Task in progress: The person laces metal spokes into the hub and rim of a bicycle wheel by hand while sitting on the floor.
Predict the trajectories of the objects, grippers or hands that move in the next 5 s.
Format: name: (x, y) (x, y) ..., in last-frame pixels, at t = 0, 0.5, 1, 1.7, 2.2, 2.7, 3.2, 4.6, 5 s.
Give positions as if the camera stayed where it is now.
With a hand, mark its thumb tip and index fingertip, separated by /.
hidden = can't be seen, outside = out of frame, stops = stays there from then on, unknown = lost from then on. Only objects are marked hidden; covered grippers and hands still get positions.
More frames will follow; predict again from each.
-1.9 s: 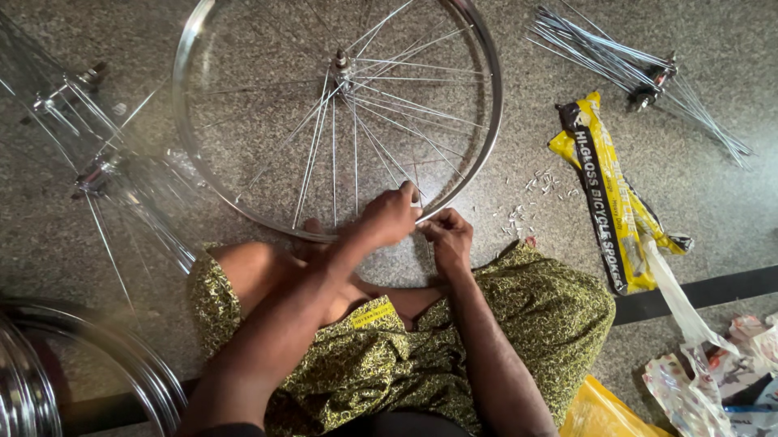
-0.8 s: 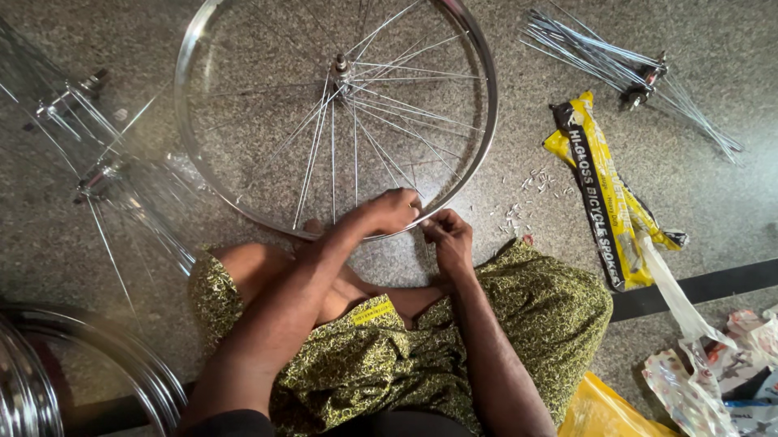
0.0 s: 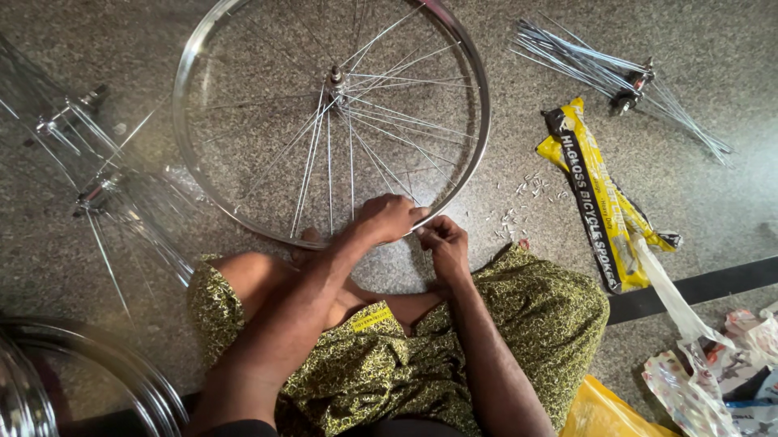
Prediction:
chrome spoked bicycle wheel: (333, 90) (332, 88) (333, 85) (334, 98) (327, 85) (375, 65) (446, 60) (361, 104) (368, 94)
left hand: (419, 215)/(409, 232) (416, 211)/(404, 221) (417, 210)/(404, 221) (423, 212)/(417, 211) (411, 216)/(409, 205) (412, 189)/(407, 178) (436, 132)/(430, 81) (375, 130)/(376, 138) (355, 87)/(355, 62)
right hand: (419, 229)/(422, 229) (468, 219)/(463, 216) (453, 230)/(446, 224) (403, 211)/(407, 188) (353, 123)/(356, 83) (401, 79)/(409, 74) (502, 56)/(510, 56) (389, 59)/(378, 46) (397, 209)/(405, 183)

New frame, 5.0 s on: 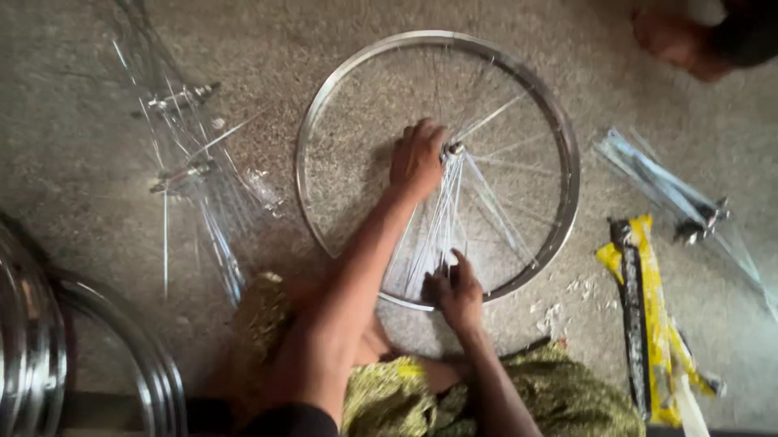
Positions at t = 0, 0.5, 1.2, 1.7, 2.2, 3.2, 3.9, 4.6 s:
left hand: (435, 151)/(442, 129) (417, 129)/(415, 131) (438, 188)/(434, 181) (442, 190)/(441, 193) (432, 183)/(429, 183) (421, 195)/(413, 187) (415, 200)/(408, 196) (426, 189)/(416, 178)
right hand: (441, 274)/(454, 250) (439, 272)/(448, 251) (459, 186)/(465, 181) (457, 185)/(454, 182) (440, 236)/(439, 235) (447, 244)/(443, 228) (444, 183)/(442, 183) (473, 210)/(451, 200)

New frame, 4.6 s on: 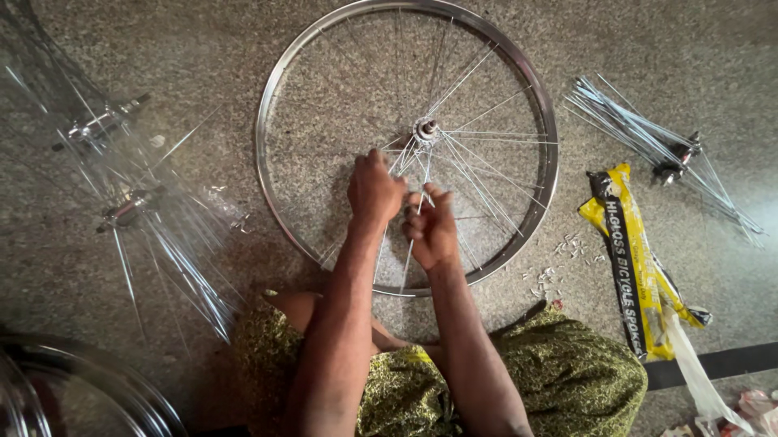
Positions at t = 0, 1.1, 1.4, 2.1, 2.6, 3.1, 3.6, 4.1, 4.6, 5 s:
chrome spoked bicycle wheel: (416, 140) (427, 135) (393, 122) (371, 108) (371, 98) (363, 102) (365, 107) (361, 114) (356, 112) (361, 106)
handful of small metal spoke nipples: (559, 261) (559, 261) (559, 261) (559, 261) (547, 256) (536, 251) (581, 261) (452, 287) (448, 281) (443, 279)
left hand: (399, 179)/(387, 168) (374, 244)/(372, 242) (401, 248)/(387, 255) (432, 232)/(421, 227) (433, 231)/(420, 222) (434, 233)/(422, 227) (434, 238)/(425, 231) (432, 240)/(419, 229) stops
right hand: (452, 196)/(428, 186) (399, 270)/(399, 266) (441, 243)/(439, 234) (551, 254)/(586, 252) (547, 227)/(592, 234) (522, 249)/(515, 242) (584, 255)/(584, 245) (452, 275)/(449, 262) (431, 269)/(432, 266) (423, 269)/(430, 267)

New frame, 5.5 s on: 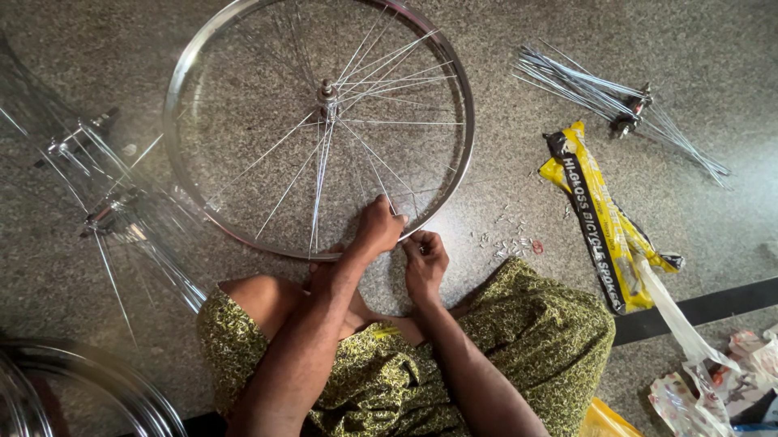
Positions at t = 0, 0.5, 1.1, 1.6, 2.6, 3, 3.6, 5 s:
left hand: (406, 217)/(390, 209) (404, 216)/(388, 209) (403, 212)/(389, 207) (404, 210)/(393, 206) (388, 213)/(384, 210) (402, 222)/(390, 230) (400, 220)/(391, 224) (401, 224)/(397, 226)
right hand: (407, 240)/(412, 238) (410, 237)/(414, 237) (408, 235)/(412, 234) (409, 234)/(407, 233) (405, 236)/(407, 235) (403, 236)/(404, 235) (402, 237)/(405, 234) (445, 233)/(437, 223)

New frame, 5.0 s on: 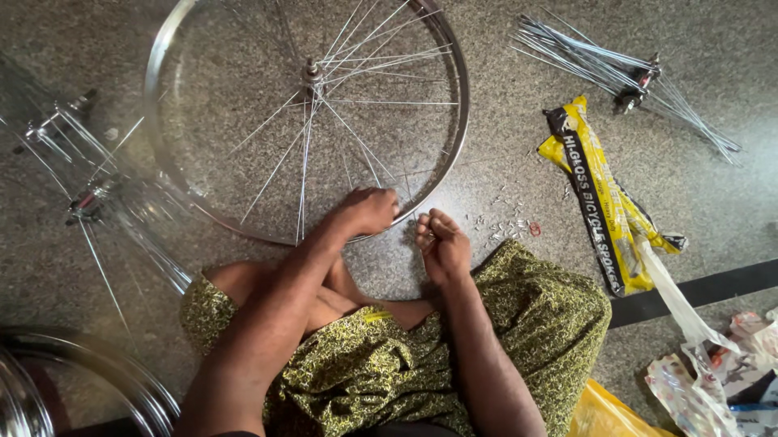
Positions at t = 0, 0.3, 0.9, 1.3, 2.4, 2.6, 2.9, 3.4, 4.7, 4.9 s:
chrome spoked bicycle wheel: (310, 85) (308, 88) (310, 94) (313, 99) (299, 103) (300, 103) (300, 102) (296, 104) (323, 93) (324, 93)
handful of small metal spoke nipples: (432, 232) (446, 233) (453, 240) (448, 246) hidden hidden hidden hidden (429, 239) (428, 241)
left hand: (394, 209)/(391, 211) (383, 214)/(377, 218) (371, 222)/(365, 226) (369, 229)/(364, 235) (404, 209)/(398, 209) (406, 210)/(399, 214) (405, 209)/(399, 213) (402, 216)/(400, 213) (402, 216)/(401, 224) (399, 218)/(399, 226)
right hand: (439, 218)/(431, 208) (453, 222)/(450, 209) (456, 222)/(453, 220) (446, 231)/(445, 225) (419, 223)/(418, 216) (416, 226)/(417, 222) (412, 227)/(414, 224) (410, 231)/(413, 230) (413, 231)/(416, 238) (411, 231)/(414, 240)

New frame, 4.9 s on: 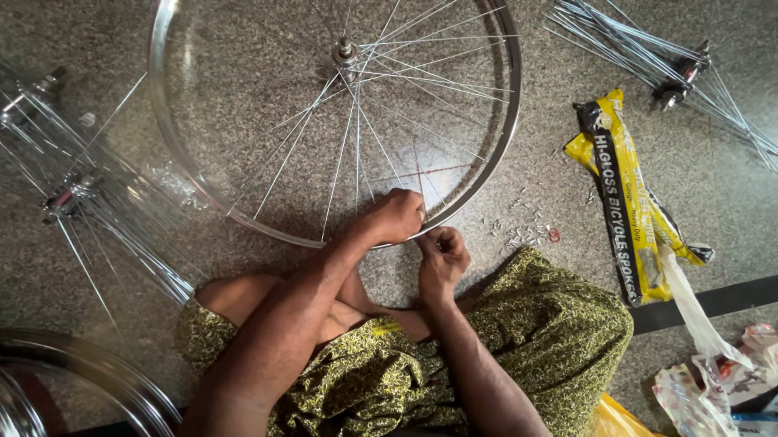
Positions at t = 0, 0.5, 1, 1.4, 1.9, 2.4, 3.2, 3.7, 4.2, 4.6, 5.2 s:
chrome spoked bicycle wheel: (340, 67) (340, 69) (339, 63) (340, 65) (342, 60) (346, 62) (363, 77) (362, 73) (360, 70) stops
left hand: (415, 216)/(413, 223) (413, 219)/(413, 224) (411, 219)/(411, 223) (411, 217)/(411, 221) (414, 212)/(411, 217) (419, 210)/(414, 215) (424, 212)/(418, 213) stops
right hand: (426, 231)/(429, 243) (423, 236)/(433, 242) (422, 232)/(431, 237) (422, 231)/(431, 239) (425, 229)/(434, 233) (423, 229)/(427, 229) (427, 229)/(431, 233) (431, 226)/(434, 225) stops

